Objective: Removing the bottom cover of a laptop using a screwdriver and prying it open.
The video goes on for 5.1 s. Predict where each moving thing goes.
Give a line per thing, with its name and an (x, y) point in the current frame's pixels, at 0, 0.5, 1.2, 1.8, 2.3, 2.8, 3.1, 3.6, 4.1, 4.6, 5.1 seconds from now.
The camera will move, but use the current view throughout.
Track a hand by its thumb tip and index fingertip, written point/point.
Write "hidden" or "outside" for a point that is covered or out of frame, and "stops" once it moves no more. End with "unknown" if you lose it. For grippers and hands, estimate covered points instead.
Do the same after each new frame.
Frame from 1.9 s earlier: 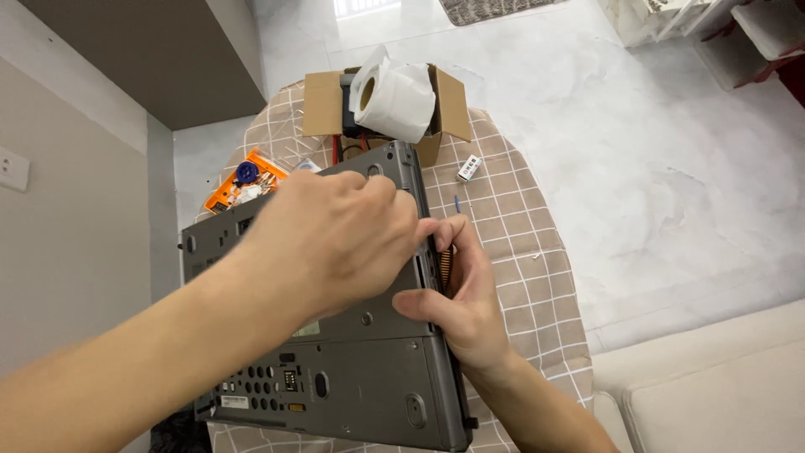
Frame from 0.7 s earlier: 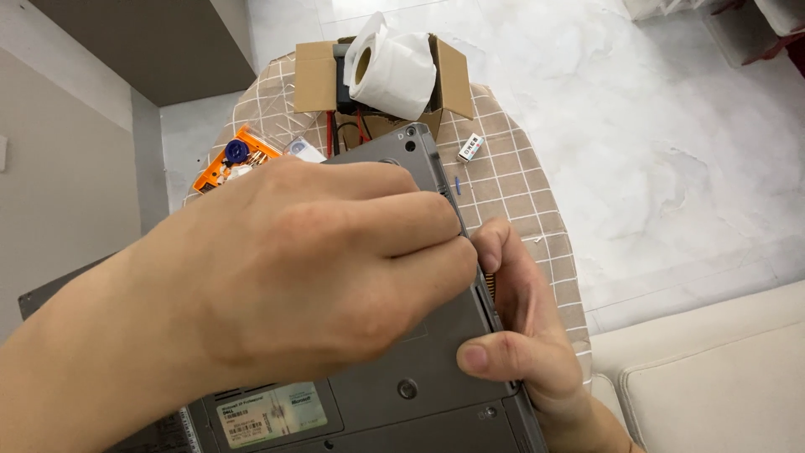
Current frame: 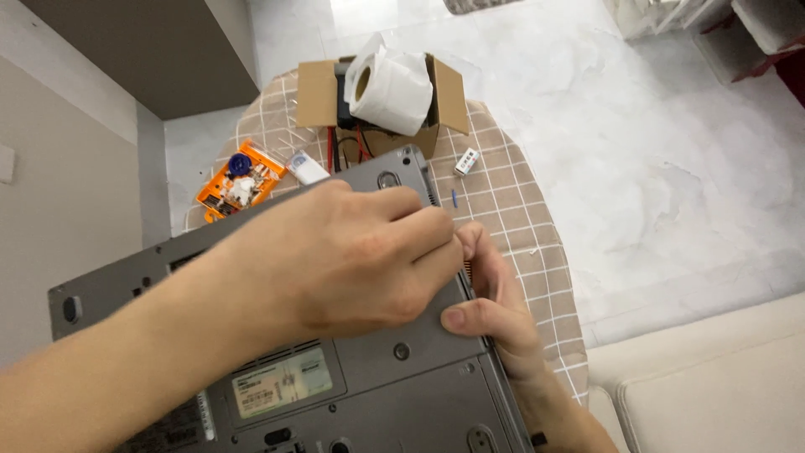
gray laptop: (289, 352) (289, 325) (302, 326) (327, 317) (318, 323) (306, 324) (306, 320) (305, 321) (305, 321) (315, 317) (314, 318)
orange and black screwdriver: (468, 271) (453, 268) (438, 265) (466, 274) hidden hidden hidden hidden hidden (493, 286) (491, 283)
left hand: (433, 236)/(421, 249) (416, 232)/(410, 241) (418, 229)/(402, 243) (450, 201)/(403, 213) (421, 265)/(464, 276) (417, 268)/(414, 292) (431, 276)/(404, 310) (437, 285)/(369, 331) (464, 235)/(394, 301) (449, 290)/(353, 291) (444, 270)/(370, 284)
right hand: (452, 317)/(464, 267) (420, 288)/(438, 256) (413, 291)/(426, 252) (437, 310)/(469, 264) (478, 355)/(504, 288) (471, 362)/(500, 289) (466, 367)/(499, 294) (456, 355)/(495, 290) (457, 353)/(490, 284) (467, 348)/(499, 280) (465, 351)/(499, 279)

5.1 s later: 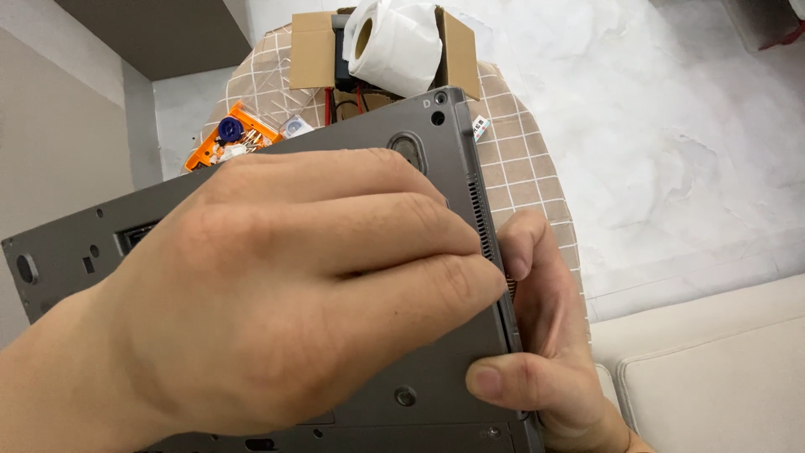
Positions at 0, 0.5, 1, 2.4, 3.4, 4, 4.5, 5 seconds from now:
orange and black screwdriver: (511, 288) (506, 289) hidden (493, 288) hidden hidden hidden hidden
left hand: (454, 273)/(360, 289) (420, 275)/(356, 312) (412, 257)/(369, 315) (498, 238)/(372, 287) (365, 261)/(459, 295) (396, 261)/(452, 296) (415, 260)/(435, 296) (479, 246)/(463, 273)
right hand: (478, 376)/(519, 281) (476, 372)/(511, 282) (462, 363)/(504, 284) (459, 357)/(495, 272) (511, 373)/(525, 273) unknown

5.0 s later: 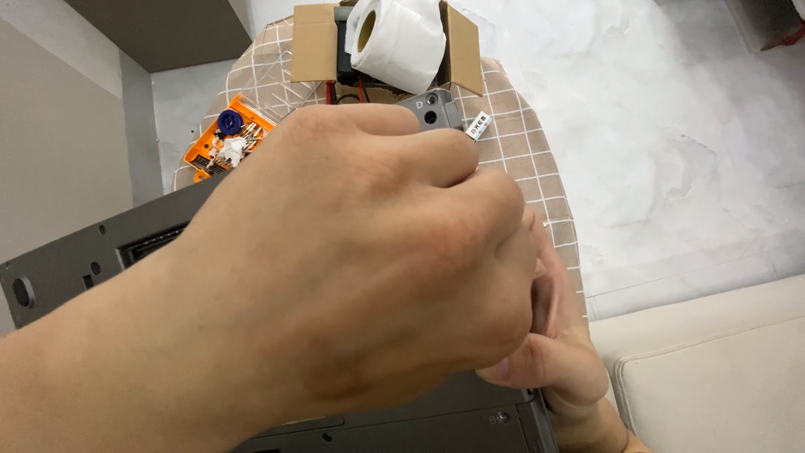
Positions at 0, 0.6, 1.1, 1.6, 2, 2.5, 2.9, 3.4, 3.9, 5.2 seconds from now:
gray laptop: (289, 340) (315, 353) (301, 355) (294, 345) (286, 341) (311, 356) (327, 321) (392, 291) (387, 279) (270, 289)
orange and black screwdriver: hidden (539, 280) hidden hidden hidden (499, 271) (502, 255) (504, 245) (505, 240) hidden
left hand: (504, 241)/(485, 269) (457, 259)/(402, 287) (529, 260)/(442, 285) (531, 285)/(417, 307) (541, 270)/(411, 295) (480, 183)/(361, 227) (321, 128)/(313, 123) (196, 288)/(217, 304) (234, 262)/(257, 275) outside/(65, 408)
right hand: outside (511, 366)/(542, 269) (503, 374)/(472, 262) (488, 356)/(479, 269) (476, 350)/(468, 251) (464, 347)/(508, 264) (511, 316)/(526, 244) (520, 278)/(526, 244) (485, 252)/(502, 234) unknown

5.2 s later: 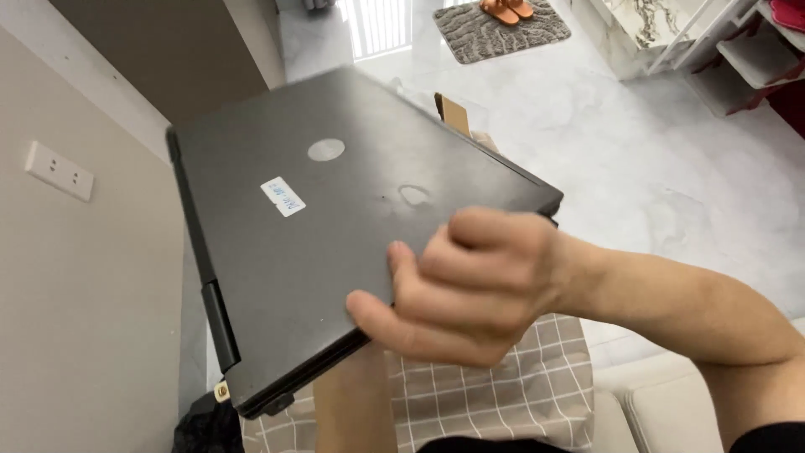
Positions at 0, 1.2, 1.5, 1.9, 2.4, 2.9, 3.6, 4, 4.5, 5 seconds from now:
gray laptop: (340, 220) (359, 257) (377, 286) (370, 280) (370, 280) (370, 280) (370, 280) (370, 280) (380, 268) (379, 264)
orange and black screwdriver: hidden (491, 205) (468, 234) (455, 219) (427, 157) (385, 171) (379, 182) (385, 193) (390, 203) (403, 215)
left hand: (209, 329)/(226, 297) (207, 288)/(226, 301) (261, 296)/(285, 310) (289, 275)/(289, 263) (364, 183)/(358, 180) (362, 191)/(358, 179) (361, 199)/(358, 197) (387, 214)/(382, 200) (414, 205)/(418, 202) (429, 217)/(409, 209)
right hand: (392, 285)/(357, 292) (461, 216)/(467, 207) (436, 235)/(461, 224) (444, 229)/(430, 208) (456, 143)/(443, 130) (395, 160)/(394, 157) (379, 173)/(384, 172) (410, 204)/(422, 170) (432, 247)/(442, 233) (439, 256)/(446, 221)

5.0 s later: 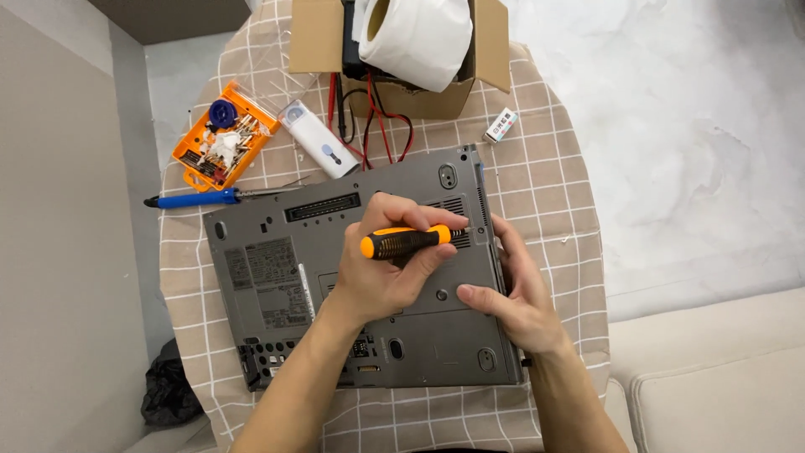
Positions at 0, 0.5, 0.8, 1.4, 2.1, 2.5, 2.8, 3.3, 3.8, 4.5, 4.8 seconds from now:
gray laptop: (365, 274) (361, 270) (360, 261) (348, 281) stops
orange and black screwdriver: (409, 239) (428, 246) (454, 204) (494, 209) (486, 203) (480, 199) (477, 211) (491, 195) (473, 194) (485, 197) (492, 205)
left hand: (455, 246)/(421, 229) (470, 246)/(448, 232) (478, 213)/(466, 200) (502, 224)/(493, 208) (483, 224)/(481, 212) (491, 227)/(472, 205) (487, 222)/(484, 203) (487, 214)/(489, 194) (494, 221)/(474, 202) (497, 226)/(478, 202) (485, 219)/(485, 209)
right hand: (461, 286)/(473, 215) (464, 285)/(473, 209) (462, 261)/(469, 194) (482, 254)/(499, 206) (481, 196)/(475, 154) (484, 186)/(475, 177) (488, 205)/(474, 197) (496, 180)/(488, 167) (462, 192)/(473, 171) (479, 195)/(475, 174) (511, 199)/(488, 198)

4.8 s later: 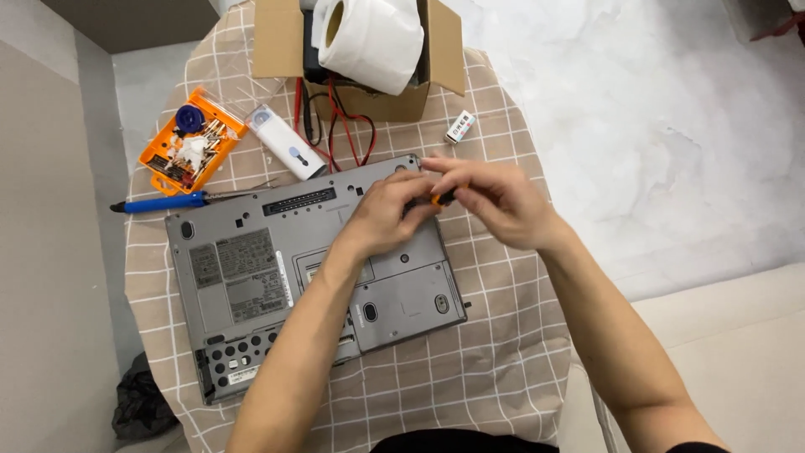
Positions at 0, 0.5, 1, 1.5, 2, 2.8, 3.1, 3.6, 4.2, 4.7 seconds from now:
gray laptop: (314, 274) (314, 274) (314, 274) (314, 274) (314, 274) (327, 266) (332, 261) (329, 260) (330, 261) (322, 261)
orange and black screwdriver: (441, 196) (434, 198) (440, 200) (452, 185) (430, 197) (370, 220) (377, 248) stops
left hand: (439, 211)/(438, 202) (445, 218)/(426, 195) (439, 217)/(438, 194) (421, 180)/(416, 150) (440, 211)/(447, 187) (412, 210)/(393, 200) (415, 237)/(399, 227) (411, 231)/(397, 226) (411, 225)/(401, 222) (404, 247)/(401, 217)
right hand: (453, 188)/(433, 188) (435, 183)/(427, 174) (455, 206)/(421, 193) (468, 177)/(459, 161) (444, 202)/(441, 178) (410, 246)/(429, 227) (406, 242)/(423, 217) (404, 243)/(423, 220) (406, 240)/(423, 218) (402, 259)/(420, 224)

